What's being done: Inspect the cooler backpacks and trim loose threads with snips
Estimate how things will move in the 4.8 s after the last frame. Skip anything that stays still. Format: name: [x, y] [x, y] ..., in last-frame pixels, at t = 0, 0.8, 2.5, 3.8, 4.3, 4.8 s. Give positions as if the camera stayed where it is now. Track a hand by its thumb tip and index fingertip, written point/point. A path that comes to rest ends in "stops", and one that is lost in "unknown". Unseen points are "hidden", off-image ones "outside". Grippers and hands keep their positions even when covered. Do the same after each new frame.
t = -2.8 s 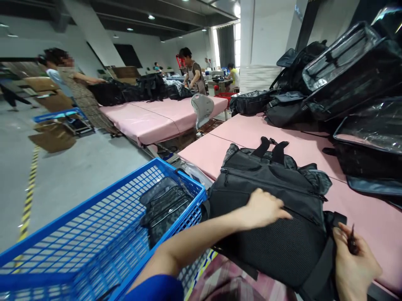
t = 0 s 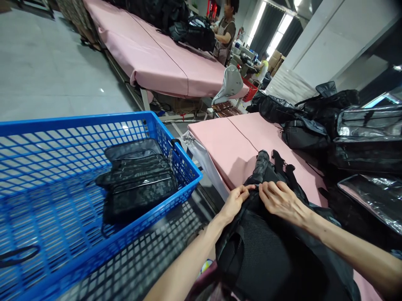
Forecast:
black camouflage cooler backpack: [280, 238] [288, 248] [288, 256] [292, 257] [290, 251] outside
small black thread snips: hidden hidden hidden [365, 257] outside outside
left hand: [252, 191]/[247, 197] [220, 195]/[221, 189] [247, 192]/[249, 193] [258, 213]/[250, 193] unknown
right hand: [268, 193]/[262, 190] [290, 207]/[288, 198] [257, 186]/[259, 189] [347, 247]/[348, 240] outside outside

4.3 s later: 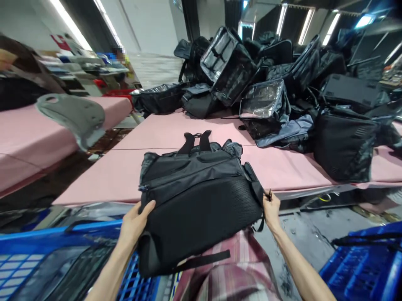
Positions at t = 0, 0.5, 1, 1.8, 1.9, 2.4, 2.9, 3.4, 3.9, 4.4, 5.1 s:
black camouflage cooler backpack: [196, 201] [213, 133] [215, 143] [208, 149] [207, 150] [202, 153] [200, 153] [201, 154] [195, 155] [180, 161] [201, 175]
small black thread snips: [269, 196] [262, 143] [278, 123] hidden hidden hidden hidden hidden hidden [281, 134] [233, 122]
right hand: [264, 192]/[261, 197] [246, 141]/[243, 138] [264, 121]/[262, 122] [263, 156]/[263, 152] [260, 155]/[260, 151] [259, 155]/[258, 153] [258, 154]/[258, 152] [251, 153]/[251, 153] [244, 150]/[243, 151] [268, 130]/[269, 123] [231, 125]/[230, 129]

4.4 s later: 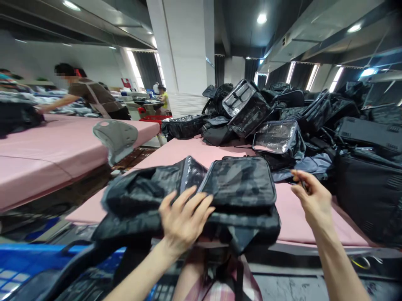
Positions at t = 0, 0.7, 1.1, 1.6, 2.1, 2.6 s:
black camouflage cooler backpack: [198, 203] [213, 215] [254, 195] [245, 200] [251, 214] [248, 214]
small black thread snips: [303, 184] [250, 161] [325, 215] [284, 237] [299, 239] [275, 208]
left hand: [215, 203]/[217, 195] [154, 185]/[160, 183] [237, 151]/[239, 154] [275, 189]/[253, 174] [257, 193]/[257, 191] [258, 194]/[259, 191]
right hand: [288, 177]/[288, 169] [248, 163]/[246, 166] [313, 205]/[309, 202] [280, 220]/[274, 213] [281, 228]/[269, 226] [282, 207]/[279, 200]

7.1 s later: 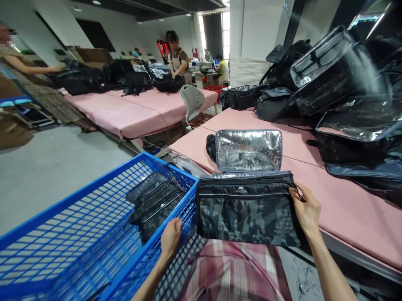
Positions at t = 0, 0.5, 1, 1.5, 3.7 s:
black camouflage cooler backpack: [246, 196] [245, 194] [239, 196] [257, 200] [274, 207]
small black thread snips: [299, 194] [296, 190] [290, 162] [337, 201] [269, 255]
right hand: [291, 190]/[292, 183] [288, 188]/[289, 181] [284, 167]/[285, 173] [324, 196]/[321, 196] [269, 249]/[268, 249]

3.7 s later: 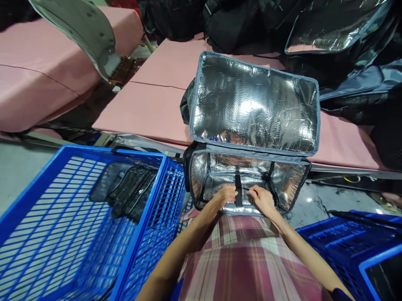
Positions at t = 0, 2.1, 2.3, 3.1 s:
small black thread snips: [250, 196] [244, 201] stops
right hand: [249, 191]/[249, 191] [244, 197]/[242, 197] stops

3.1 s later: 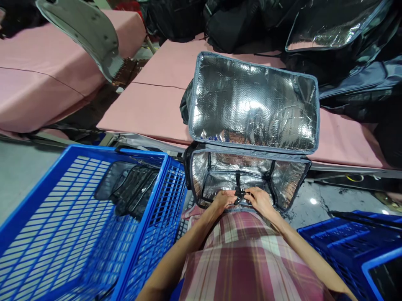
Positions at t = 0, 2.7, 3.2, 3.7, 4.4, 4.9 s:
black camouflage cooler backpack: [250, 153] [245, 141] [244, 142] [234, 142] [239, 151] [240, 146]
small black thread snips: [244, 197] [284, 191] [303, 122] [304, 124] [265, 124] [265, 113]
left hand: [237, 198]/[239, 194] [180, 165]/[178, 160] [179, 165]/[180, 160] [170, 162]/[166, 158] [220, 108]/[220, 111] [190, 106]/[196, 107]
right hand: [245, 195]/[244, 193] [272, 194]/[276, 199] [296, 117]/[301, 109] [295, 126]/[294, 129] [276, 125]/[268, 123] [260, 116]/[264, 122]

